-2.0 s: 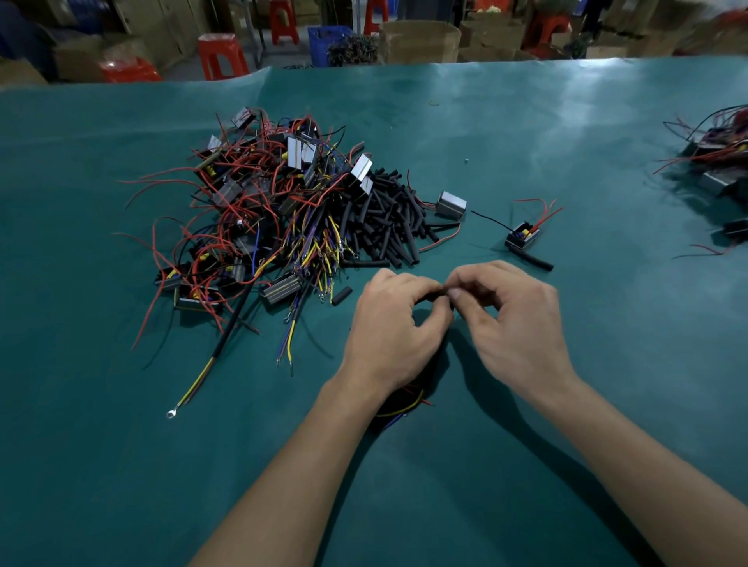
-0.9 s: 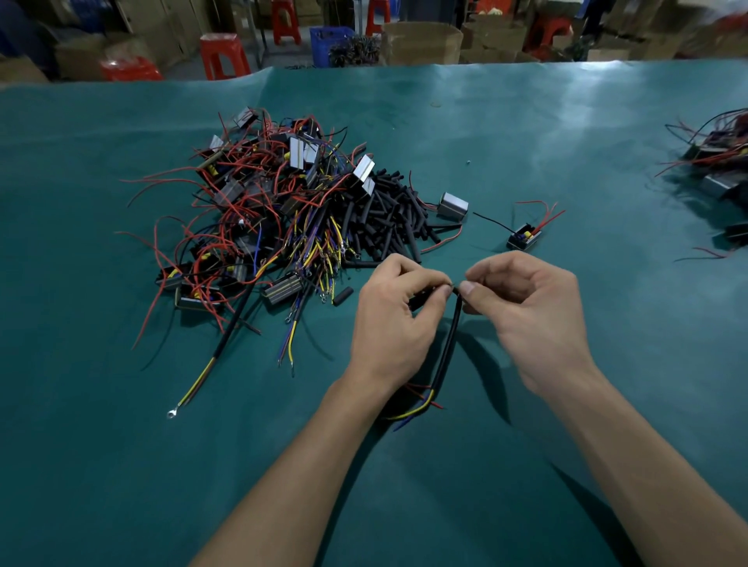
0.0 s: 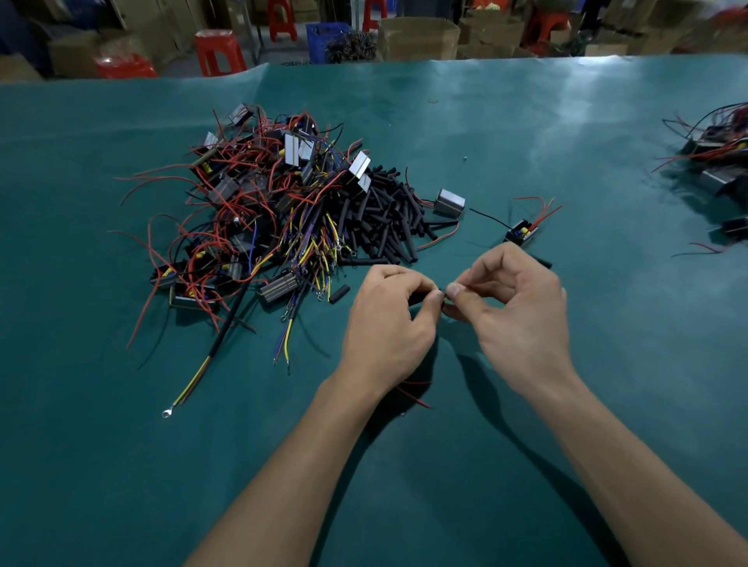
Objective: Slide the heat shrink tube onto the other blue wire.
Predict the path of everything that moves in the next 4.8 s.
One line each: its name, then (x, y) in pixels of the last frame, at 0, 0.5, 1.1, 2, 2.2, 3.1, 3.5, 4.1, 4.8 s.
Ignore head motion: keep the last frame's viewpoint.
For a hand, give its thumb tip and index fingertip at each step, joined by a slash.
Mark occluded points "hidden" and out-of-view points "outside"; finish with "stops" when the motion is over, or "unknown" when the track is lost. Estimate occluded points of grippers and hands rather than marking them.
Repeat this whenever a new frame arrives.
left hand: (439, 289)/(438, 291) (444, 306)/(440, 299) (441, 302)/(439, 298) (442, 307)/(441, 299) (439, 308)/(438, 299) (443, 303)/(447, 296) (445, 304)/(447, 295) (441, 293)/(443, 296) (453, 311)/(447, 298)
right hand: (451, 290)/(471, 286) (450, 293)/(466, 292) (452, 301)/(447, 296) (457, 302)/(451, 305) (456, 303)/(451, 304) (455, 300)/(451, 299) (454, 297)/(452, 300) (463, 286)/(463, 294) (453, 289)/(458, 292)

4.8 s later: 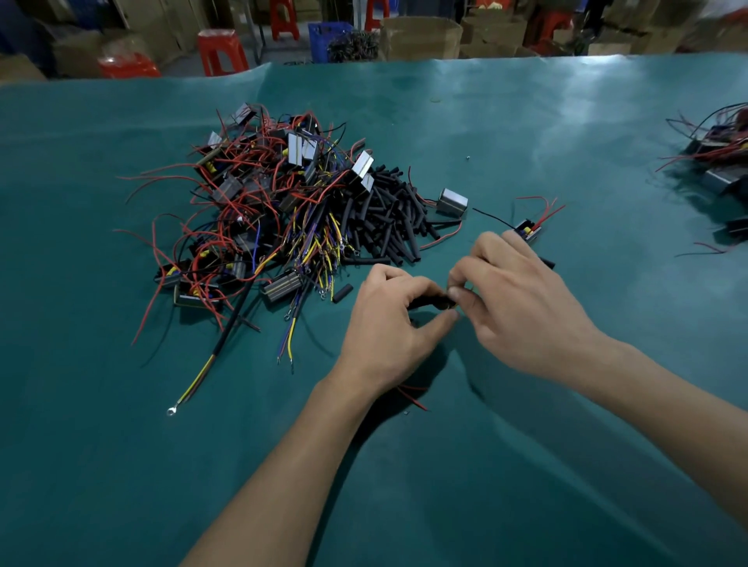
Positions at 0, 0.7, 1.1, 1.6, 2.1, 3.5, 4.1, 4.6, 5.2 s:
module assembly with black sleeved cable: (435, 302) (443, 307) (445, 308) (444, 310) (445, 307) (444, 302) (438, 293) (456, 297) (494, 310)
left hand: (457, 310)/(450, 298) (453, 307)/(453, 300) (455, 310)/(456, 305) (452, 310)/(457, 306) (452, 311)/(456, 303) (448, 302)/(450, 295) (424, 288)/(436, 282) (440, 303)/(444, 294) (453, 312)/(468, 307)
right hand: (456, 289)/(462, 292) (462, 312)/(458, 308) (484, 295)/(487, 310) (460, 312)/(466, 322) (486, 300)/(477, 308) (455, 306)/(462, 315) (441, 284)/(448, 289) (462, 309)/(460, 284) (482, 325)/(476, 296)

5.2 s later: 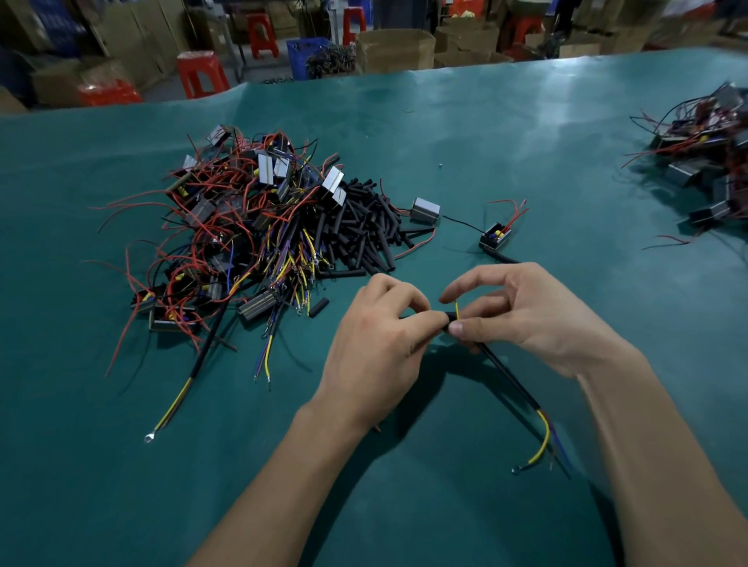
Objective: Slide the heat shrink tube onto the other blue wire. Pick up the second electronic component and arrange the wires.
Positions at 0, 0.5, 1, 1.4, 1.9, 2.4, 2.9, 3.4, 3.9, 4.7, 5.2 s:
module assembly with black sleeved cable: (449, 318) (438, 318) (530, 237) (600, 266) (579, 267) stops
pair of modules with red and blue wires: hidden hidden hidden hidden hidden hidden hidden hidden (227, 103) outside (291, 126)
black heat shrink tube: hidden hidden (388, 363) (432, 352) (432, 352) (377, 274) hidden hidden hidden (427, 282) (444, 281)
left hand: (424, 320)/(438, 314) (405, 327)/(407, 314) (397, 313)/(399, 298) (356, 300)/(365, 296) (322, 295)/(330, 282) (317, 299)/(315, 291) (306, 309)/(320, 289) (214, 179)/(212, 191) (201, 92)/(201, 102) outside unknown
right hand: (449, 332)/(444, 303) (468, 321)/(457, 295) (571, 237)/(564, 236) (655, 257)/(664, 252) (430, 308)/(443, 306) (390, 274)/(378, 283) (330, 310)/(329, 302) (354, 275)/(347, 276) (351, 280)/(345, 282) (355, 277)/(348, 277) (361, 266)/(359, 264)

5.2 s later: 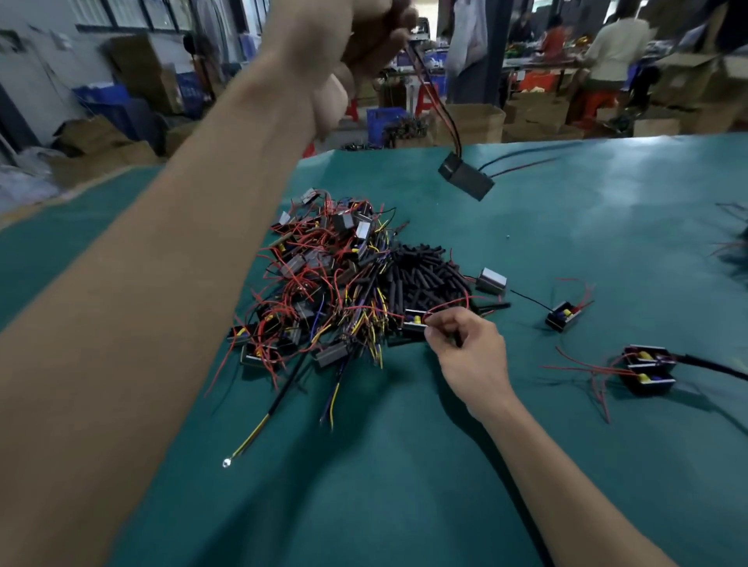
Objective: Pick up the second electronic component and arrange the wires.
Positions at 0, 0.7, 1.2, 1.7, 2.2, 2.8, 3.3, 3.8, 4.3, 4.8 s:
pair of modules with red and blue wires: (393, 215) (447, 408) (419, 405) (400, 444) (415, 450) (413, 449) (420, 456) (460, 401) (492, 413) (489, 415)
black heat shrink tube: (517, 364) (547, 369) (547, 369) (547, 369) (529, 337) (478, 337) (486, 364) (545, 337) (536, 343) (545, 338)
black heat shrink tube: hidden hidden hidden (581, 369) (555, 379) (518, 393) (511, 420) (550, 389) (530, 399) (523, 394)
right hand: (427, 329)/(427, 328) (453, 346)/(448, 343) (478, 335)/(460, 314) (535, 324)/(521, 323) (531, 341)/(538, 332) (479, 326)/(476, 332) (450, 381)/(455, 374) (518, 328)/(502, 328) (500, 336)/(498, 334) (499, 331)/(499, 330)

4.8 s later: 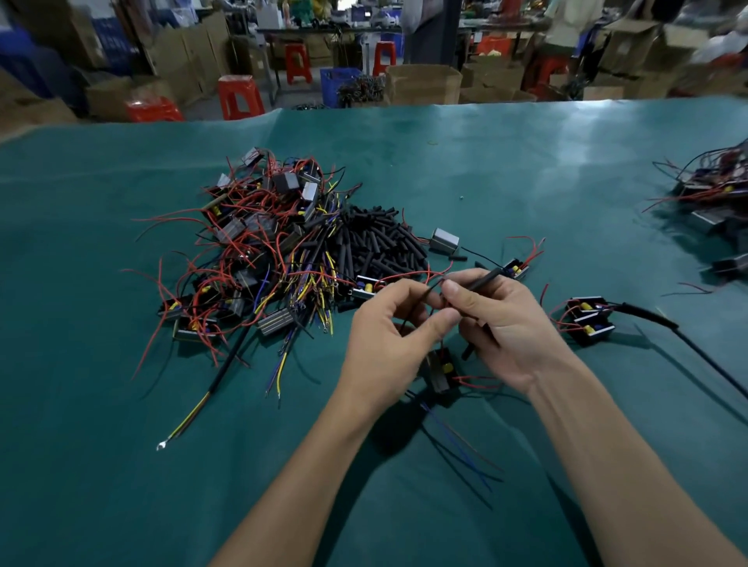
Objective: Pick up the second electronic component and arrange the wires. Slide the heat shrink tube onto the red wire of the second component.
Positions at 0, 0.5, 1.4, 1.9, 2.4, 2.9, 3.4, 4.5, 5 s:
pair of modules with red and blue wires: (437, 372) (429, 375) (415, 376) (414, 378) (403, 363) (403, 364) (414, 356) (410, 363) (408, 365)
black heat shrink tube: (482, 282) (458, 288) (498, 247) (451, 277) (428, 296) (447, 287) (434, 299) (406, 306) (410, 305)
black heat shrink tube: (470, 348) (459, 359) (501, 326) (474, 349) hidden hidden hidden hidden hidden
left hand: (455, 311)/(441, 310) (424, 309)/(429, 318) (419, 306)/(425, 324) (418, 304)/(426, 327) (400, 323)/(418, 285) (395, 357)/(394, 335) (400, 344)/(404, 344) (408, 311)/(410, 304) (412, 321)/(414, 326)
right hand: (446, 287)/(446, 286) (425, 302)/(419, 295) (484, 247)/(476, 250) (445, 275)/(436, 279) (409, 312)/(406, 302) (422, 301)/(429, 294) (413, 323)/(420, 312) (415, 331)/(406, 319) (438, 304)/(439, 298)

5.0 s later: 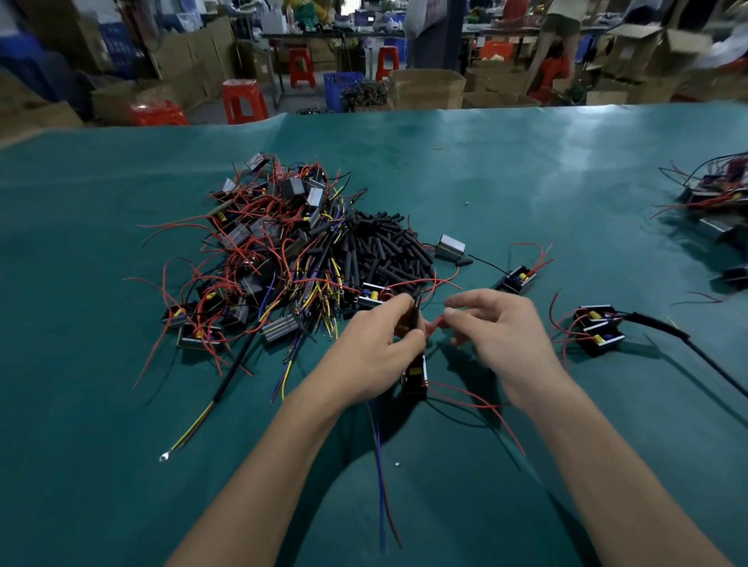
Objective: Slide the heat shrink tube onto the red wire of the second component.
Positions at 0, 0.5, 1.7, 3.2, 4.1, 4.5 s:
black heat shrink tube: (416, 313) (409, 315) (409, 316) (405, 316) (410, 325) (416, 329)
black heat shrink tube: hidden (476, 345) (460, 289) (440, 300) (426, 330) (422, 330)
left hand: (418, 330)/(421, 335) (424, 330)/(420, 317) (419, 328)/(424, 311) (423, 337)/(417, 322) (413, 341)/(424, 325) (415, 345)/(440, 324)
right hand: (444, 312)/(446, 306) (469, 324)/(454, 290) (468, 285)/(489, 274) (424, 305)/(436, 301) (431, 307)/(417, 322) (434, 308)/(428, 299)

